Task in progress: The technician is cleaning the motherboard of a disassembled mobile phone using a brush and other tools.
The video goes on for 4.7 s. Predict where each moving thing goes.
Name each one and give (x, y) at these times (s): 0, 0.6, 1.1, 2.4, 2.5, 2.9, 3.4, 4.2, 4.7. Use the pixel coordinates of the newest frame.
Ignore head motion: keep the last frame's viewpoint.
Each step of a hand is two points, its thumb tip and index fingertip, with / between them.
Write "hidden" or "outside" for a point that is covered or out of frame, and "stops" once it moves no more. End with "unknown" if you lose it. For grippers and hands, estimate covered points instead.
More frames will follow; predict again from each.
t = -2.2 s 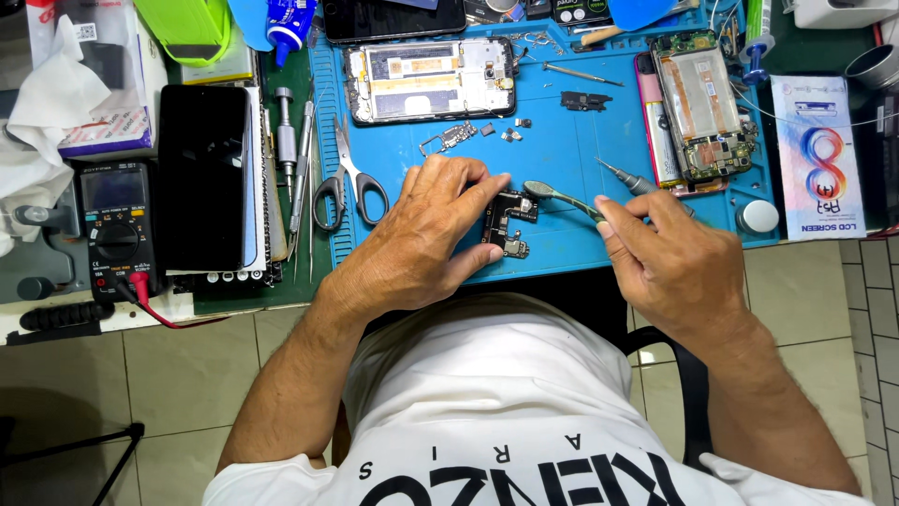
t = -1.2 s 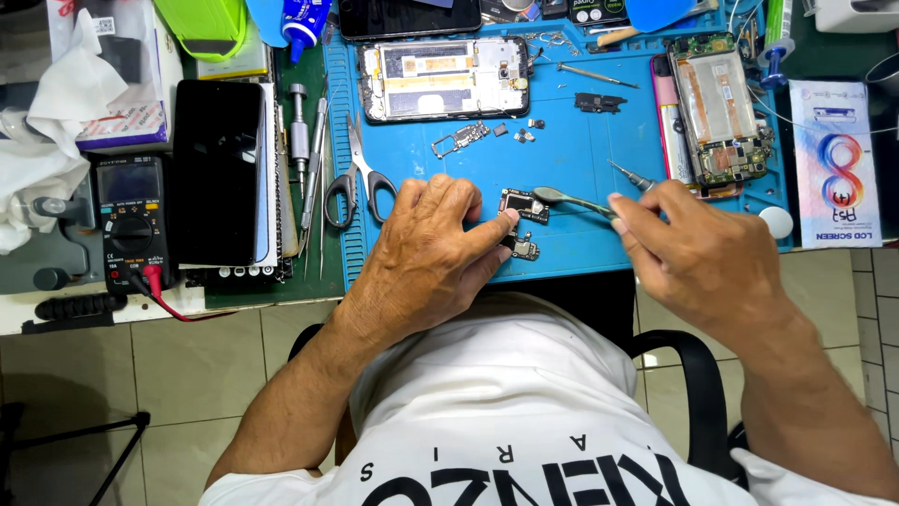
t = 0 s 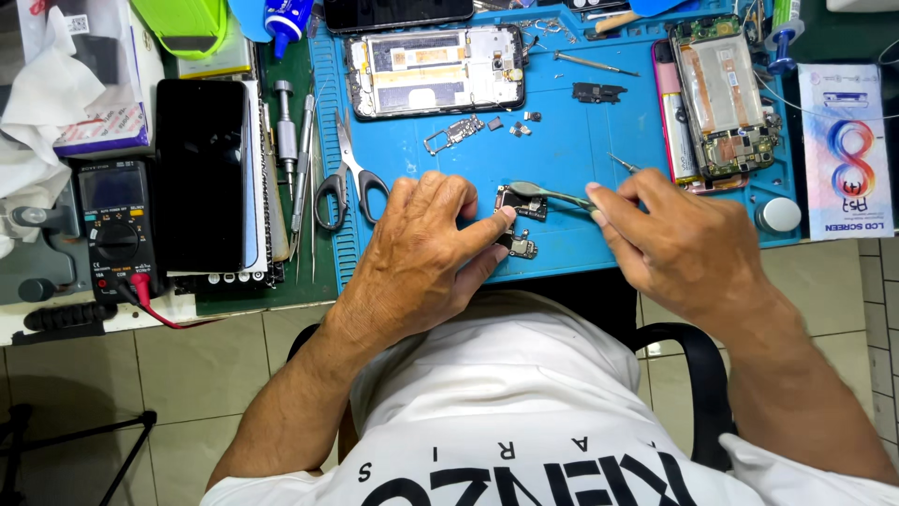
green toothbrush: (573, 201) (558, 194) (558, 201) (593, 228) (589, 215) (594, 227) (604, 226) (590, 212) (551, 199)
right hand: (602, 207)/(593, 190) (589, 202)/(579, 186) (593, 205)/(582, 188) (623, 233)/(612, 217) (619, 229)/(610, 211) (626, 235)/(615, 218) (632, 235)/(621, 217) (619, 216)/(611, 201) (587, 206)/(576, 190)

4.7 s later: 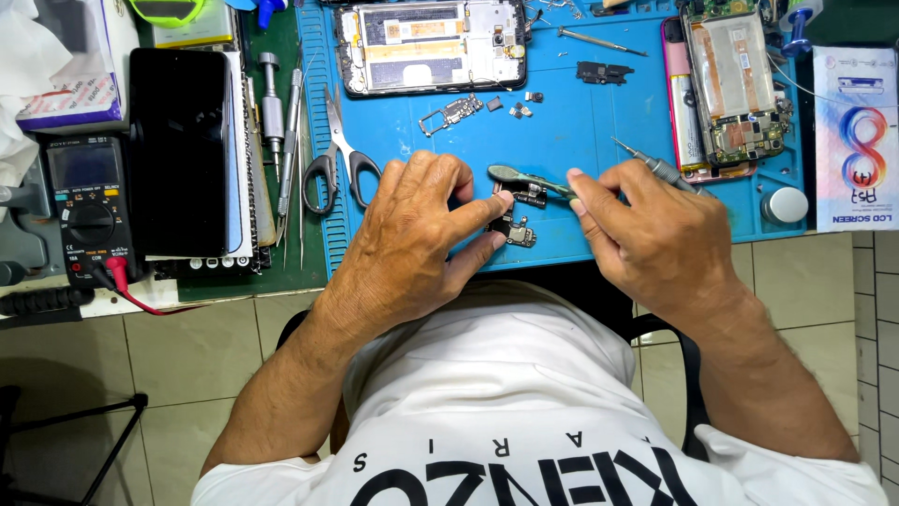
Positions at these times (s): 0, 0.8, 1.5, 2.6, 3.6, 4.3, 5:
green toothbrush: (553, 187) (583, 193) (643, 179) (458, 198) (534, 193) hidden hidden
black U-shaped phone motherboard: (513, 211) (515, 209) (511, 208) (507, 218) (616, 202) (627, 197) (631, 196)
left hand: (503, 234)/(504, 198) (504, 232)/(504, 199) (502, 238)/(499, 201) (486, 255)/(476, 171) (590, 263)/(571, 163) outside outside
right hand: (590, 195)/(580, 178) (613, 199)/(602, 183) (672, 209)/(666, 178) (516, 242)/(545, 144) (635, 264)/(602, 149) (671, 249)/(601, 146) (584, 238)/(670, 152)

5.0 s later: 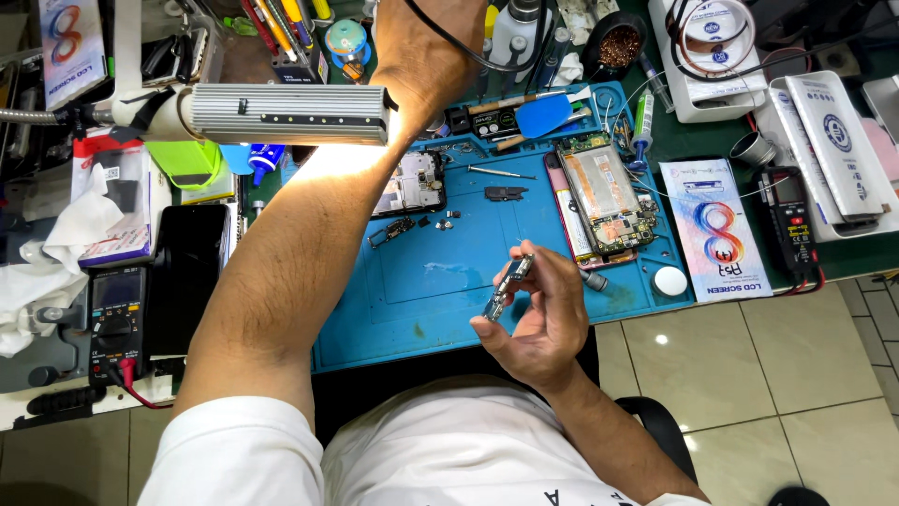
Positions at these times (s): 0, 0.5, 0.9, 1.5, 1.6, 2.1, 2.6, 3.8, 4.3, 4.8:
green toothbrush: hidden hidden hidden (445, 348) (439, 396) (431, 417) (455, 419) (467, 430) (456, 422) (452, 423)
black U-shaped phone motherboard: (508, 285) (513, 283) (522, 281) (538, 386) (534, 391) (515, 407) (488, 414) (507, 420) (518, 427) (531, 435)
left hand: (455, 6)/(464, 5) (470, 0)/outside (456, 30)/(460, 19) (426, 375)/(435, 359) (414, 420)/(429, 394) (405, 437)/(421, 412) (435, 449)/(446, 416) (442, 455)/(454, 424) (429, 443)/(442, 416) (417, 435)/(428, 421)
right hand: (478, 320)/(530, 252) (486, 313)/(538, 249) (506, 313)/(535, 241) (581, 401)/(501, 352) (580, 403)/(496, 360) (555, 418)/(482, 376) (513, 449)/(476, 367) (530, 469)/(493, 372) (551, 461)/(496, 381) (581, 441)/(506, 401)

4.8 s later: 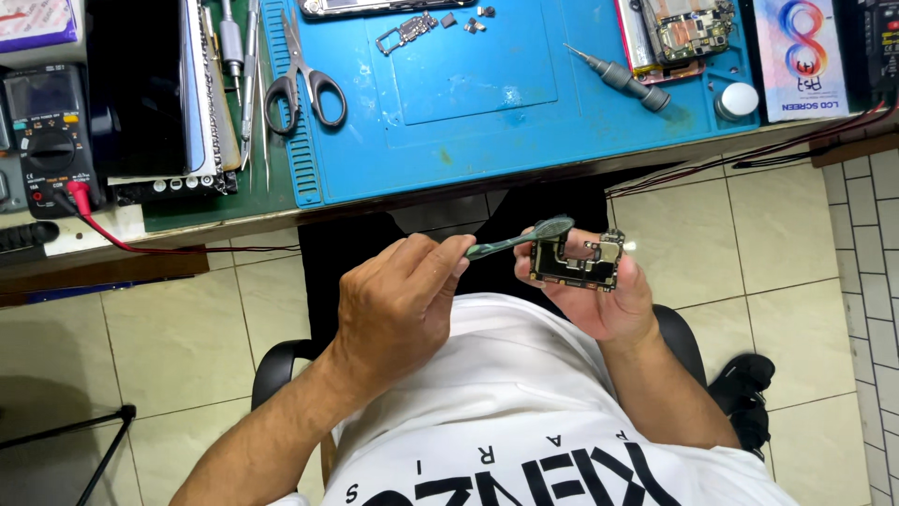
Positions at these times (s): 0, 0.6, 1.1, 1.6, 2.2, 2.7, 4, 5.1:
green toothbrush: (497, 246) (507, 251) (518, 248) (521, 261) (516, 261) (501, 259) (535, 258) hidden
black U-shaped phone motherboard: (576, 266) (614, 217) (584, 250) (618, 239) (628, 217) (622, 225) (587, 235) (662, 234)
left hand: (458, 260)/(469, 245) (487, 276)/(496, 246) (492, 276)/(497, 243) (494, 280)/(502, 247) (488, 284)/(497, 253) (473, 285)/(481, 255) (495, 243)/(498, 251) outside
right hand: (636, 264)/(546, 235) (645, 262)/(586, 181) (630, 290)/(564, 204) (646, 286)/(586, 199) (673, 256)/(599, 176) (673, 248)/(587, 185) (646, 243)/(552, 204) (726, 244)/(616, 204)

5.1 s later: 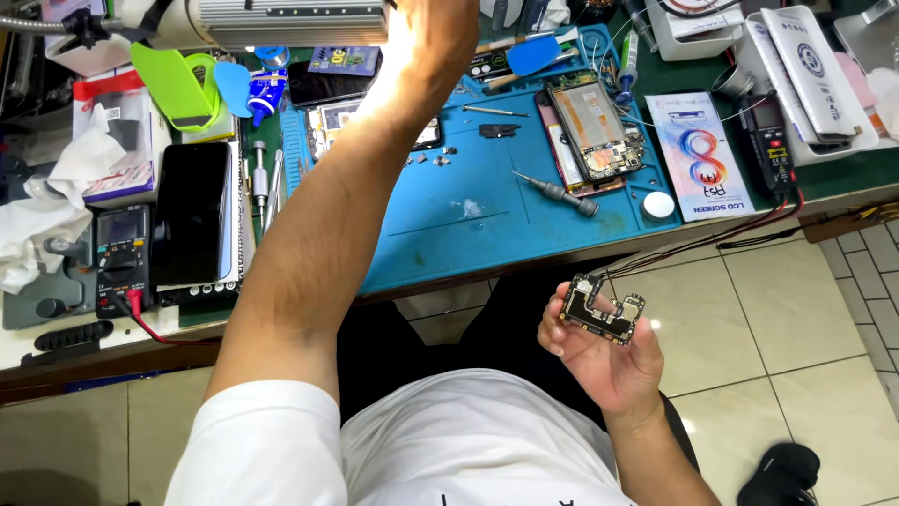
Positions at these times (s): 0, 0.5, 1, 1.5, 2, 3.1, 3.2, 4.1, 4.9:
green toothbrush: hidden hidden hidden (522, 328) (534, 339) (525, 339) (501, 333) (478, 337) (510, 340)
black U-shaped phone motherboard: (600, 315) (612, 310) (621, 300) (596, 307) (567, 318) (573, 317) (583, 319) (581, 313) (560, 324)
right hand: (648, 322)/(562, 290) (657, 318)/(576, 286) (674, 311)/(581, 268) (645, 310)/(553, 280) (618, 320)/(533, 287) (630, 321)/(544, 288) (634, 323)/(556, 289) (636, 323)/(550, 278) (594, 352)/(546, 281)

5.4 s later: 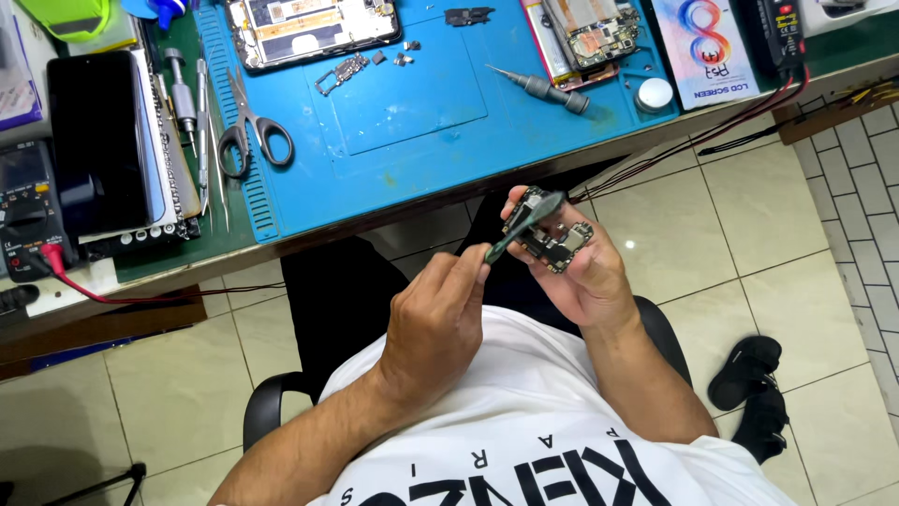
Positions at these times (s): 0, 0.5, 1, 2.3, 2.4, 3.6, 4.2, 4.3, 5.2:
green toothbrush: (504, 243) (494, 257) (496, 262) (509, 251) (510, 249) (493, 245) (485, 247) (495, 244) (525, 238)
black U-shaped phone motherboard: (545, 235) (562, 225) (554, 220) (536, 220) (528, 228) (529, 260) (526, 264) (522, 261) (531, 217)
left hand: (480, 267)/(489, 243) (463, 274)/(476, 258) (462, 280)/(471, 275) (479, 276)/(490, 257) (483, 273)/(492, 256) (451, 242)/(452, 244) (448, 246)/(446, 247) (456, 245)/(454, 248) (493, 262)/(492, 257)
right hand: (586, 257)/(524, 191) (609, 239)/(533, 187) (594, 240)/(533, 179) (577, 244)/(518, 186) (569, 247)/(508, 193) (576, 256)/(510, 225) (571, 260)/(503, 232) (568, 261)/(510, 231) (577, 236)/(509, 176)

